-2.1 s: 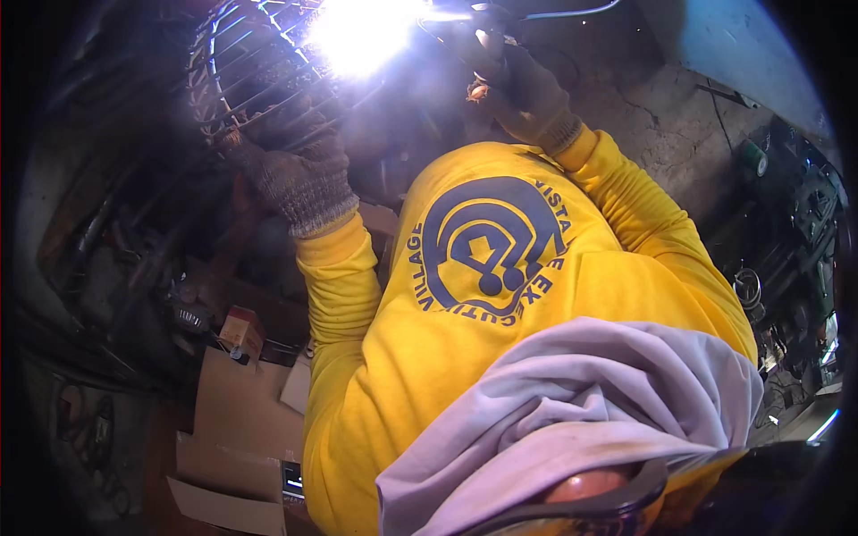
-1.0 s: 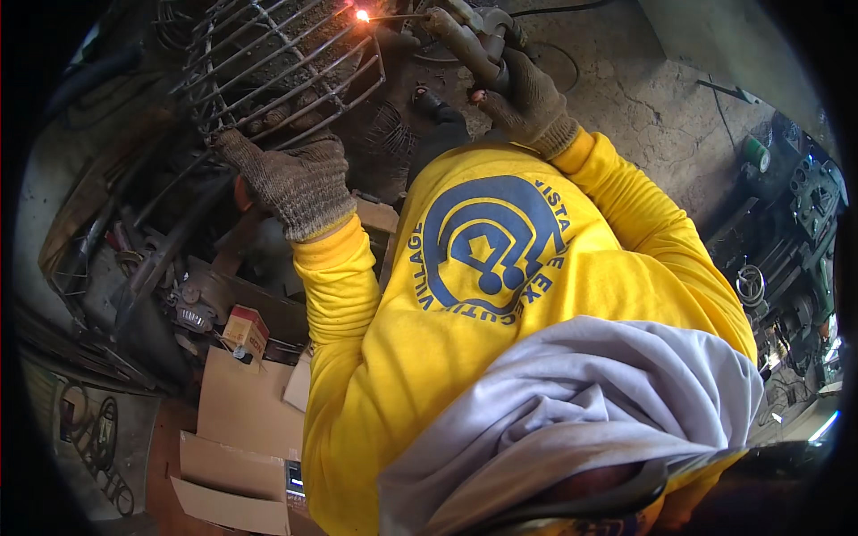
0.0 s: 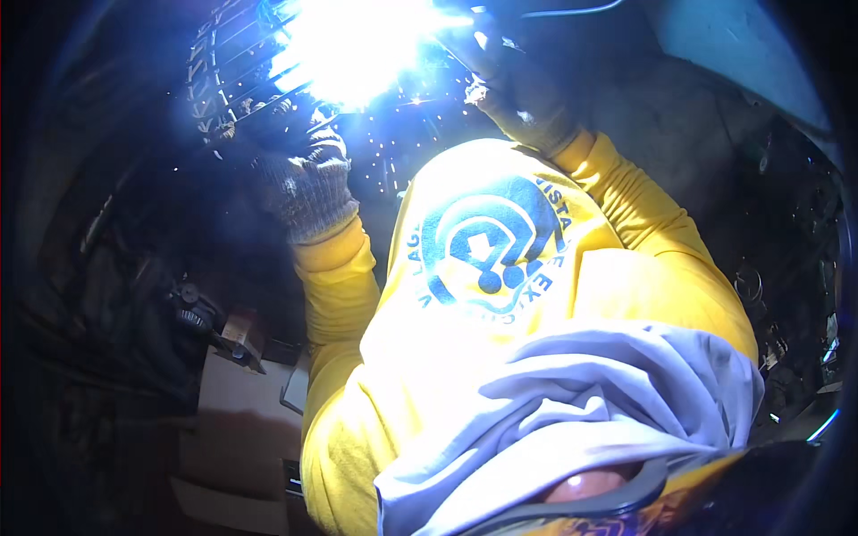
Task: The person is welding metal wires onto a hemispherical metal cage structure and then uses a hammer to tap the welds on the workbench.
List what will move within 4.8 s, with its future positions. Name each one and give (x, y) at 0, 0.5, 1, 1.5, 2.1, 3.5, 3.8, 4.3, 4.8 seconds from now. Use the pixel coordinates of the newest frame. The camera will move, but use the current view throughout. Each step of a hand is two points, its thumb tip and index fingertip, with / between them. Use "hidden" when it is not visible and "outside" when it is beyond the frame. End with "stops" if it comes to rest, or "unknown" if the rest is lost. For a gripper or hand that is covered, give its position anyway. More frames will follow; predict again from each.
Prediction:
hemispherical metal wire cage: (275, 67) (285, 73) (295, 79) (291, 77) (296, 80) (293, 78) (294, 80) (296, 83) (289, 85)
welding electrode holder: (472, 40) (472, 48) (471, 55) (468, 51) hidden (474, 49) (472, 53) (461, 54) (469, 54)
left hand: (231, 143)/(252, 118) (240, 151)/(255, 118) (237, 144)/(262, 103) (235, 147)/(254, 112) (241, 141)/(256, 105) (247, 156)/(268, 119) (261, 159)/(282, 131) (263, 160)/(282, 128) (277, 155)/(291, 129)
right hand: (478, 92)/(466, 52) (485, 113)/(489, 82) (478, 107)/(492, 60) (472, 108)/(486, 62) (496, 94)/(502, 61) (490, 114)/(492, 74) (486, 116)/(492, 72) (480, 115)/(487, 71) (475, 114)/(459, 66)

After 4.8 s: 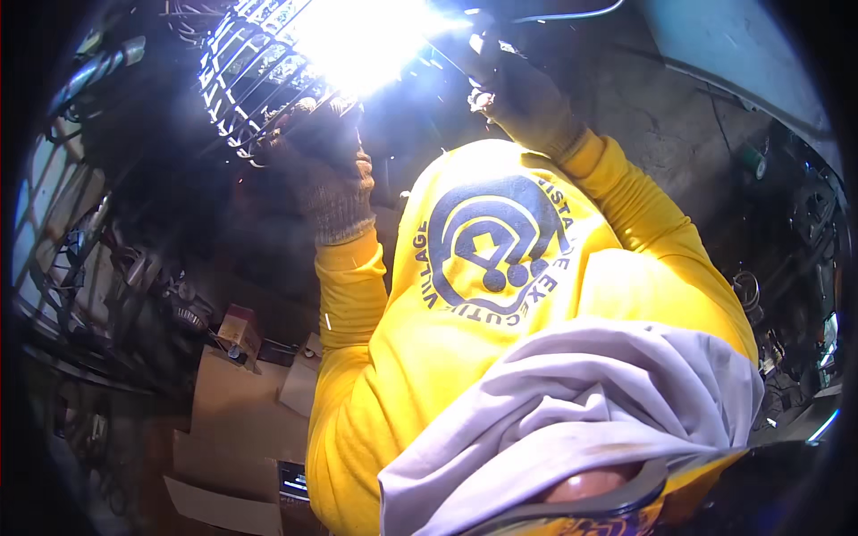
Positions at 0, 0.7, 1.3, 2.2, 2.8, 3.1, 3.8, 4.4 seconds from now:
hemispherical metal wire cage: (288, 72) (296, 74) (298, 74) (257, 94) (286, 77) (291, 74) stops
welding electrode holder: (469, 43) (465, 45) (464, 50) (521, 36) (466, 55) (462, 55) (453, 55) (467, 47)
left hand: (274, 142)/(289, 117) (264, 148)/(287, 114) (268, 148)/(285, 119) (211, 187)/(237, 176) (243, 158)/(266, 138) (247, 148)/(275, 128) (248, 145)/(279, 129) (259, 135)/(290, 114)
right hand: (475, 103)/(459, 54) (483, 106)/(491, 62) (478, 110)/(490, 65) (512, 85)/(521, 47) (485, 109)/(493, 69) (478, 114)/(487, 67) (472, 113)/(481, 65) (483, 106)/(490, 65)

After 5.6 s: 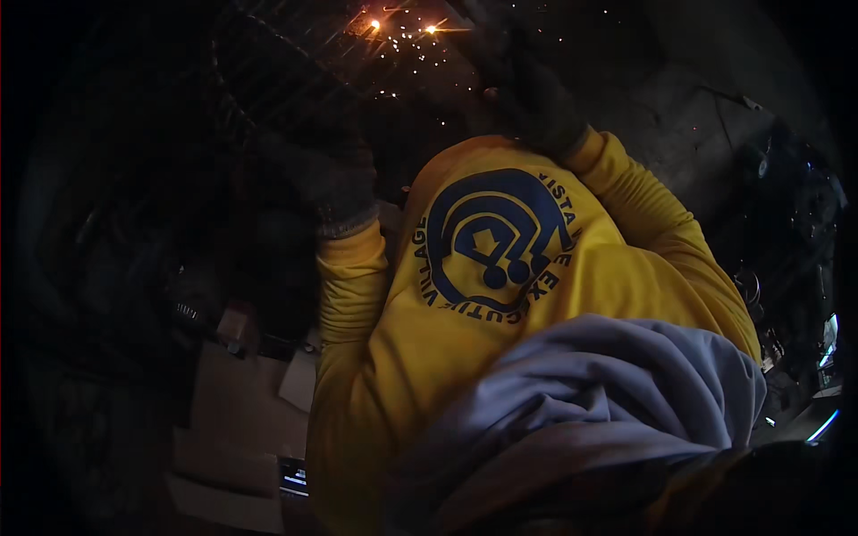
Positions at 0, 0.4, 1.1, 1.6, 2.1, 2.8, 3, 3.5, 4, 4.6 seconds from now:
welding electrode holder: hidden (463, 42) (467, 40) (470, 39) (470, 39) (469, 39) (467, 41) (472, 47) (490, 36) (474, 42)
left hand: (261, 132)/(289, 106) (258, 135)/(286, 111) (270, 125)/(292, 88) (263, 131)/(291, 107) (270, 135)/(291, 119) (257, 136)/(287, 111) (261, 134)/(286, 110) (265, 133)/(280, 117) (278, 129)/(299, 101) (263, 129)/(299, 101)
right hand: (491, 92)/(490, 48) (483, 103)/(489, 58) (503, 89)/(502, 32) (491, 100)/(496, 57) (491, 107)/(479, 82) (489, 102)/(497, 60) (487, 103)/(496, 59) (483, 100)/(484, 60) (497, 93)/(488, 46) (495, 99)/(500, 54)

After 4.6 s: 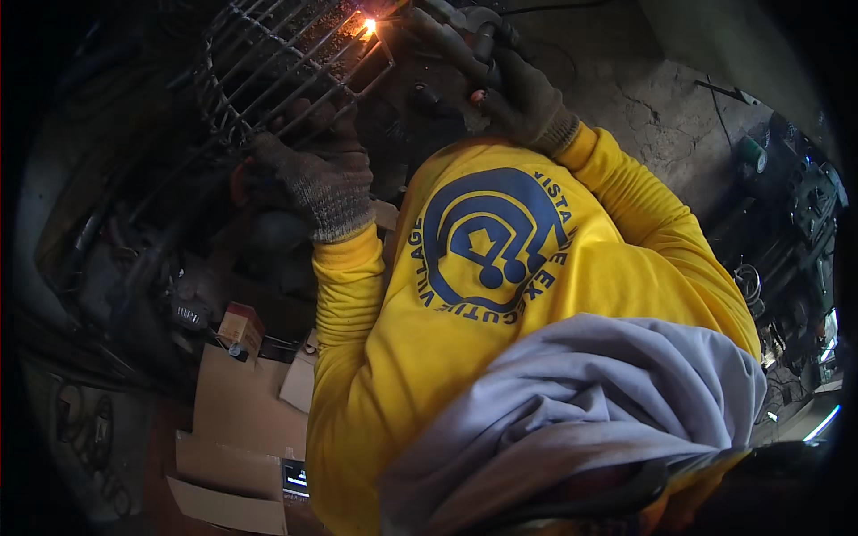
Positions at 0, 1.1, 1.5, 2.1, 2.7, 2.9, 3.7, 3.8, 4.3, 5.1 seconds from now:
hemispherical metal wire cage: (292, 71) (291, 70) (290, 69) (292, 66) (294, 63) (281, 74) (277, 61) (283, 49) (293, 56) (274, 62)
welding electrode holder: (453, 42) (451, 40) (446, 39) (477, 32) (509, 28) (512, 29) (533, 27) (529, 26) (485, 28) (434, 24)
left hand: (252, 137)/(285, 108) (251, 136)/(282, 113) (245, 149)/(280, 114) (256, 142)/(284, 114) (242, 136)/(279, 105) (233, 153)/(267, 123) (209, 161)/(252, 134) (213, 148)/(255, 114) (258, 123)/(279, 85) (256, 126)/(267, 94)
right hand: (476, 96)/(480, 52) (473, 93)/(477, 52) (468, 96)/(473, 57) (486, 106)/(460, 81) (508, 76)/(519, 37) (513, 78)/(527, 40) (533, 82)/(543, 47) (533, 84)/(544, 45) (497, 90)/(507, 43) (456, 85)/(461, 36)

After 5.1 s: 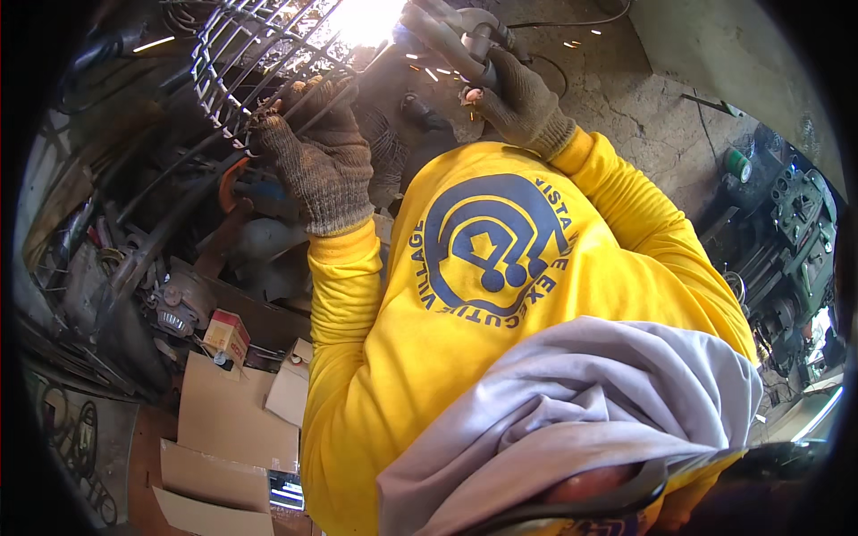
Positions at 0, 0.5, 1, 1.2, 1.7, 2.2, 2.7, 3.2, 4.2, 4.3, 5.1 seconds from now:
hemispherical metal wire cage: (288, 64) (289, 64) (289, 61) (288, 61) (286, 59) (286, 61) (282, 63) (267, 71) (280, 58) stops
left hand: (265, 130)/(278, 98) (259, 127)/(278, 100) (260, 119)/(279, 97) (257, 120)/(275, 94) (261, 120)/(275, 96) (257, 123)/(277, 100) (279, 125)/(290, 113) (244, 129)/(265, 101) (276, 130)/(297, 107) (279, 131)/(299, 110) (247, 111)/(266, 86)
right hand: (467, 102)/(474, 54) (469, 97)/(475, 59) (479, 93)/(480, 60) (490, 85)/(479, 63) (472, 91)/(479, 49) (465, 88)/(467, 54) (466, 90)/(452, 49) (465, 89)/(463, 50) (464, 82)/(453, 50) (465, 83)/(454, 49) (469, 96)/(475, 51)

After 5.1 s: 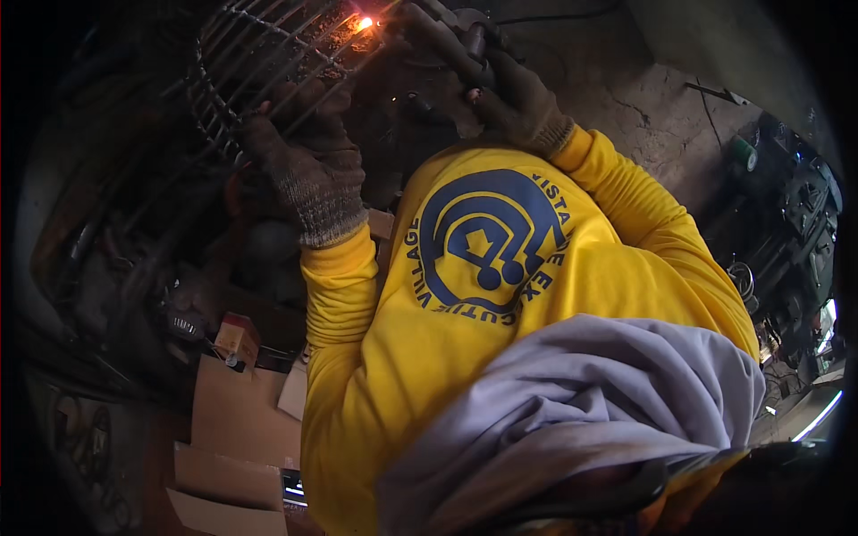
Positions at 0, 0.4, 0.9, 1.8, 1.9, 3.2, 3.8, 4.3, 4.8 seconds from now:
hemispherical metal wire cage: (282, 70) (281, 71) (278, 70) (278, 76) (277, 76) (271, 81) (256, 92) (213, 157) (219, 143)
welding electrode holder: (446, 43) (437, 44) (451, 50) (434, 48) (433, 48) (473, 33) (547, 35) outside hidden
left hand: (251, 123)/(268, 97) (251, 118)/(268, 97) (268, 138)/(305, 112) (246, 128)/(271, 99) (248, 130)/(273, 101) (246, 151)/(268, 117) (227, 152)/(248, 113) (204, 220)/(225, 210) (206, 221)/(229, 204)
right hand: (470, 99)/(474, 53) (461, 99)/(464, 56) (457, 106)/(441, 68) (458, 105)/(460, 58) (457, 106)/(459, 64) (467, 85)/(481, 35) (531, 104)/(556, 52) (620, 40)/(627, 19) outside

